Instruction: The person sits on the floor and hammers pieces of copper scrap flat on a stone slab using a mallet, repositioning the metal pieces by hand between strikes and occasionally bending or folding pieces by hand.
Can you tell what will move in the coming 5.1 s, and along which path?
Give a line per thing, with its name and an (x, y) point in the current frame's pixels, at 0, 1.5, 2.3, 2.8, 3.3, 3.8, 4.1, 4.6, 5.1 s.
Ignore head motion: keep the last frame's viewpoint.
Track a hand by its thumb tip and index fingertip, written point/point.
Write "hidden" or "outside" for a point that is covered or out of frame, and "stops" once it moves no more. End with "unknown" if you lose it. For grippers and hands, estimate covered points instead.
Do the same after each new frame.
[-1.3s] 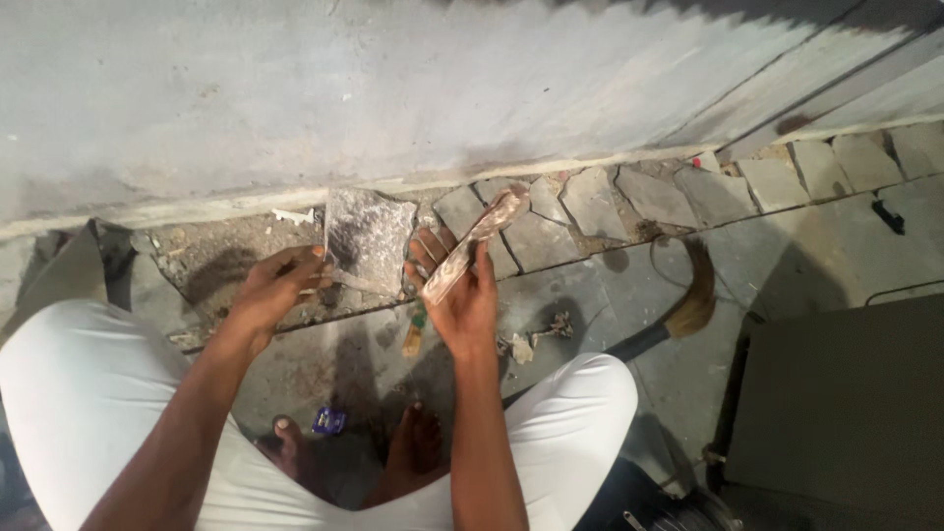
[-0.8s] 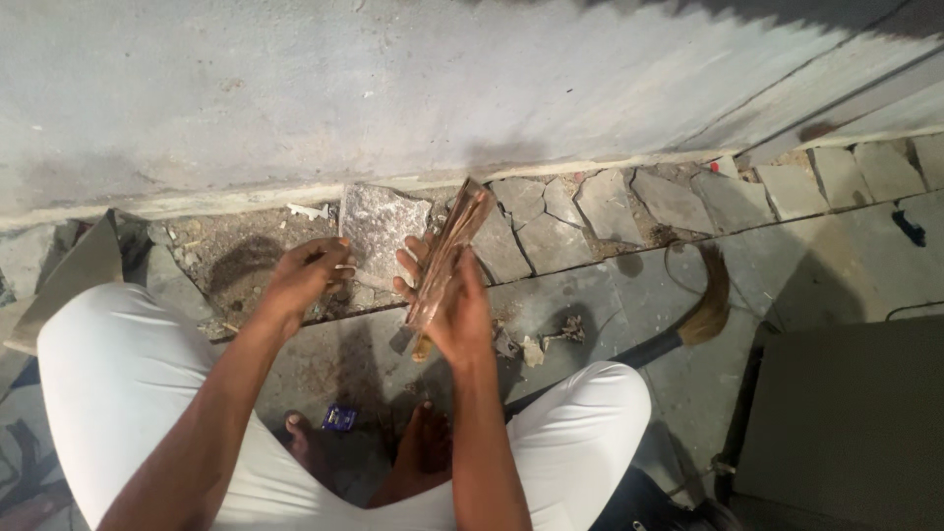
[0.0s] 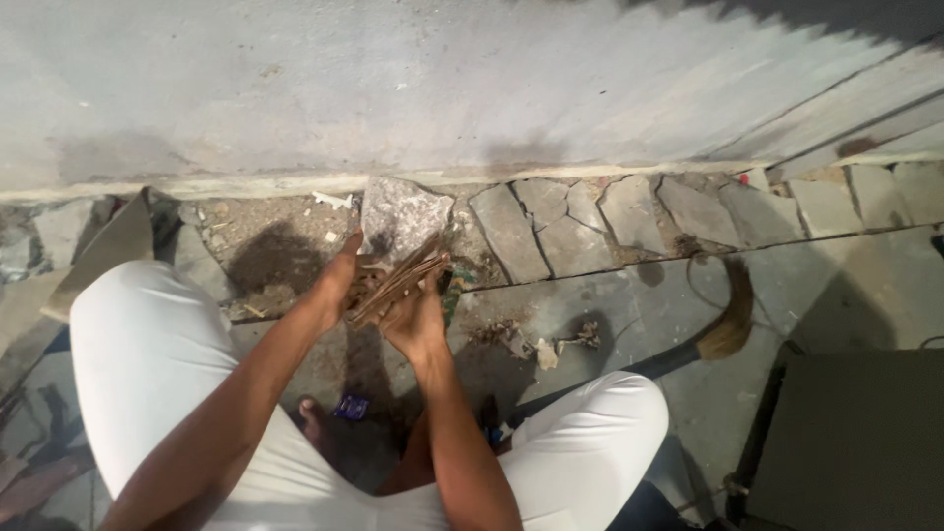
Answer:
bundle of folded copper strips: (398, 282) (364, 243) (178, 189) outside outside outside stops
left hand: (355, 232)/(379, 267) (361, 230)/(372, 243) (239, 189)/(237, 187) outside outside outside outside outside/(231, 518) outside
right hand: (436, 268)/(392, 264) (468, 277)/(461, 270) (385, 236)/(384, 223) (297, 241)/(292, 230) (393, 186)/(388, 172) (334, 155)/(342, 116) (125, 486)/(102, 457) (141, 517)/(127, 491) (146, 520)/(138, 492)

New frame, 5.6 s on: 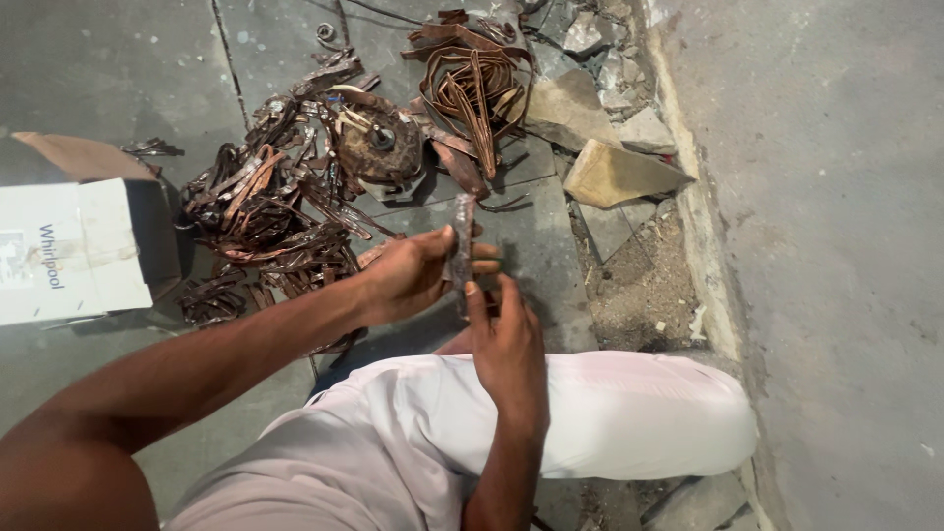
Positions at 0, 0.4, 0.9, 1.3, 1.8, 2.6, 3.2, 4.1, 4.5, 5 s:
dark flat copper strip: (463, 255) (488, 275) (502, 291) (510, 272) (523, 270) (527, 275) (641, 333) (578, 395) (662, 377) (682, 404)
hammer with green and orange handle: (623, 469) (623, 469) (623, 469) (623, 469) (623, 469) (623, 469) (623, 469) (623, 469) (630, 469) (666, 487)
left hand: (444, 229)/(479, 240) (486, 298)/(512, 272) (499, 313)/(512, 296) (518, 283)/(522, 259) (552, 236)/(525, 254) (524, 242)/(574, 202) (676, 337)/(675, 316) (563, 393)/(552, 378) (648, 383)/(669, 369) (653, 372)/(674, 371)
right hand: (474, 287)/(494, 277) (518, 291)/(497, 292) (538, 304)/(515, 325) (528, 291)/(509, 312) (533, 293)/(505, 315) (529, 296)/(490, 306) (606, 344)/(616, 341) (576, 476)/(605, 454) (580, 430)/(575, 432) (624, 460)/(595, 447)

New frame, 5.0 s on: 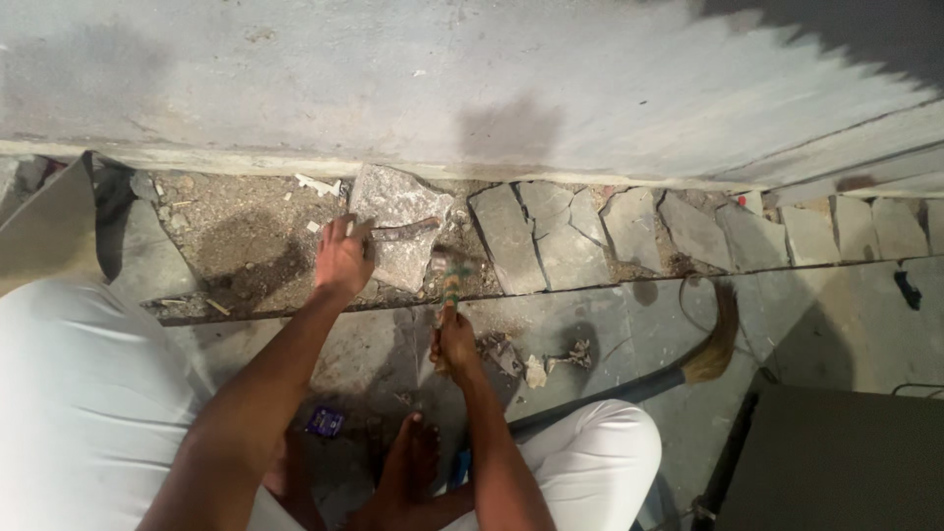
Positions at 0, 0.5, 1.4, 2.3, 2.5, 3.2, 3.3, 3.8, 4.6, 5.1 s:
dark flat copper strip: (400, 230) (378, 240) (378, 240) (378, 240) (378, 240) (378, 240) (378, 240) (378, 240) (381, 273) (374, 234)
hammer with green and orange handle: (451, 299) (471, 281) (394, 281) (390, 273) (399, 250) (375, 265) (381, 243) (387, 280) (440, 376) (427, 365)
left hand: (370, 241)/(373, 218) (337, 136)/(324, 108) (293, 162)/(287, 151) (280, 159)/(276, 147) (281, 157)/(276, 148) (289, 165)/(283, 158) (286, 166)/(281, 159) (309, 192)/(302, 179) (392, 289)/(374, 284) (362, 233)/(357, 227)
right hand: (449, 295)/(436, 315) (435, 280)/(429, 284) (381, 288)/(390, 291) (374, 288)/(388, 301) (386, 266)/(404, 274) (364, 281)/(372, 297) (370, 264)/(370, 281) (371, 283)/(383, 301) (441, 389)/(415, 425) (426, 383)/(404, 417)

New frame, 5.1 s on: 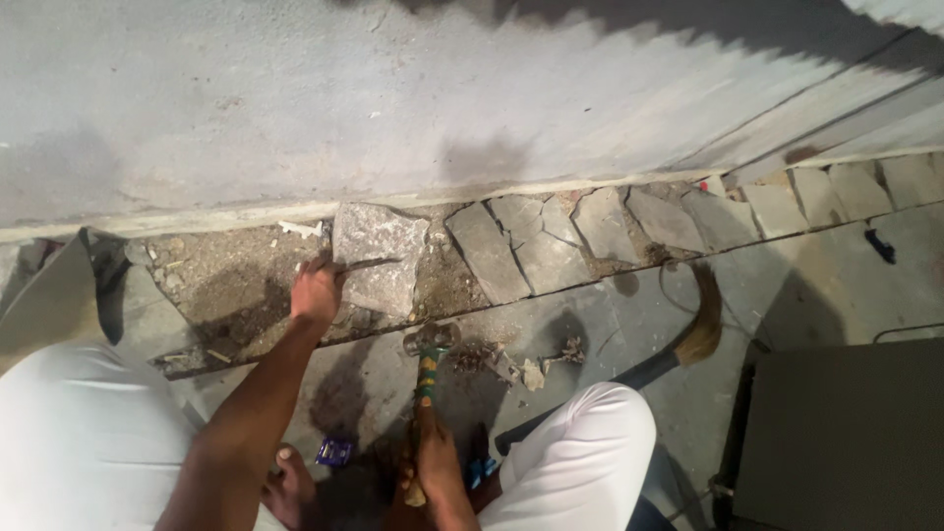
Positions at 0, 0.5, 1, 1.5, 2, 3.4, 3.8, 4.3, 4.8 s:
dark flat copper strip: (358, 265) (361, 265) (363, 263) (363, 261) (356, 265) (373, 252) (375, 248) (363, 245) (376, 249)
hammer with green and orange handle: (426, 382) (413, 315) (415, 284) (397, 273) (378, 289) (455, 296) (441, 294) (401, 297) (456, 275)
left hand: (349, 268)/(343, 263) (337, 290)/(338, 279) (341, 292)/(342, 277) (341, 290)/(342, 280) (340, 293)/(341, 281) (365, 277)/(364, 268) (375, 254)/(356, 238) (372, 254)/(342, 233) (375, 254)/(333, 232)
right hand: (427, 399)/(410, 436) (404, 351)/(396, 372) (405, 314)/(398, 328) (392, 302)/(390, 320) (366, 307)/(371, 330) (447, 304)/(433, 330) (436, 310)/(423, 334) (389, 311)/(402, 312) (428, 293)/(421, 294)

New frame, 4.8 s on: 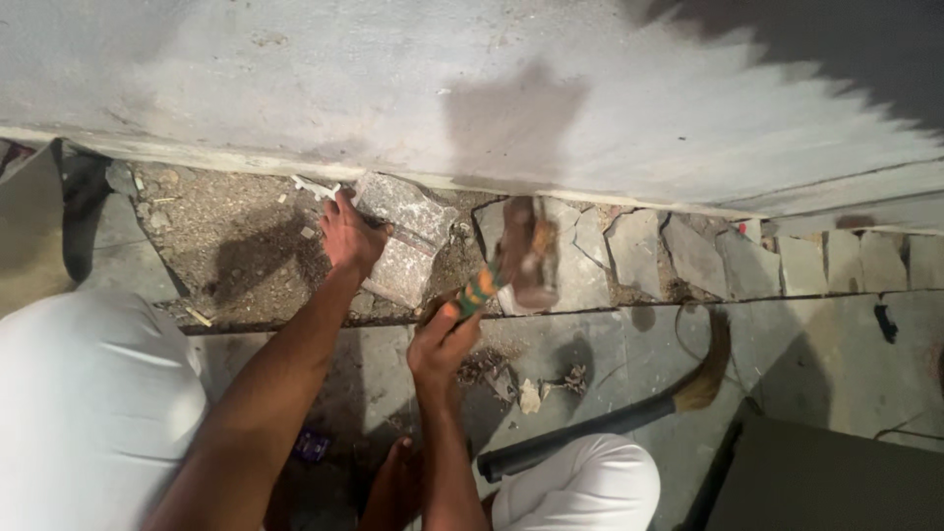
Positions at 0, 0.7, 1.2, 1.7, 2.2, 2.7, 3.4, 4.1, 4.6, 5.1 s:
dark flat copper strip: (397, 232) (395, 231) (411, 240) (414, 244) (414, 240) (415, 238) (384, 246) (399, 242) (398, 248) (398, 251)
hammer with green and orange handle: (482, 286) (439, 309) (452, 299) (459, 301) (557, 271) (462, 299) (428, 345) (468, 338) (450, 322) (456, 338)
left hand: (390, 229)/(349, 195) (430, 242)/(395, 251) (383, 248)/(389, 246) (397, 244)/(389, 240) (397, 244)/(390, 241) (391, 250)/(393, 222) (402, 247)/(392, 239) (417, 247)/(413, 242) (407, 260)/(414, 251) (407, 266)/(416, 256)
right hand: (448, 302)/(438, 297) (435, 316)/(416, 344) (442, 311)/(421, 337) (440, 304)/(438, 306) (504, 291)/(484, 292) (451, 311)/(437, 345) (420, 347)/(403, 375) (446, 368)/(428, 376) (429, 355)/(419, 363) (429, 365)/(425, 364)

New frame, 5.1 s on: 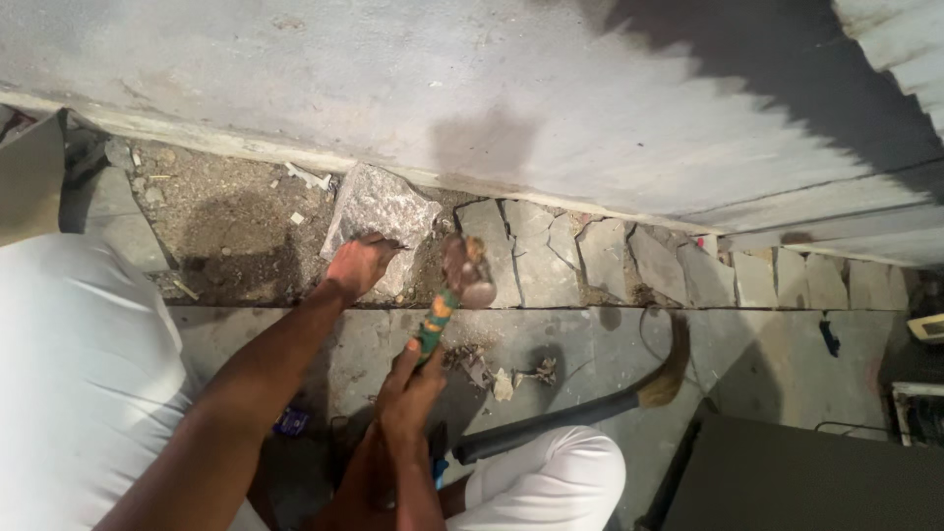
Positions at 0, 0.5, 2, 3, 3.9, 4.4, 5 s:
hammer with green and orange handle: (437, 320) (429, 318) (465, 298) (450, 307) (458, 300) (415, 297) (424, 299)
right hand: (410, 342)/(405, 345) (409, 335)/(404, 341) (440, 344)/(433, 361) (437, 332)/(424, 356) (451, 335)/(432, 353) (400, 322)/(399, 335) (404, 320)/(406, 327)

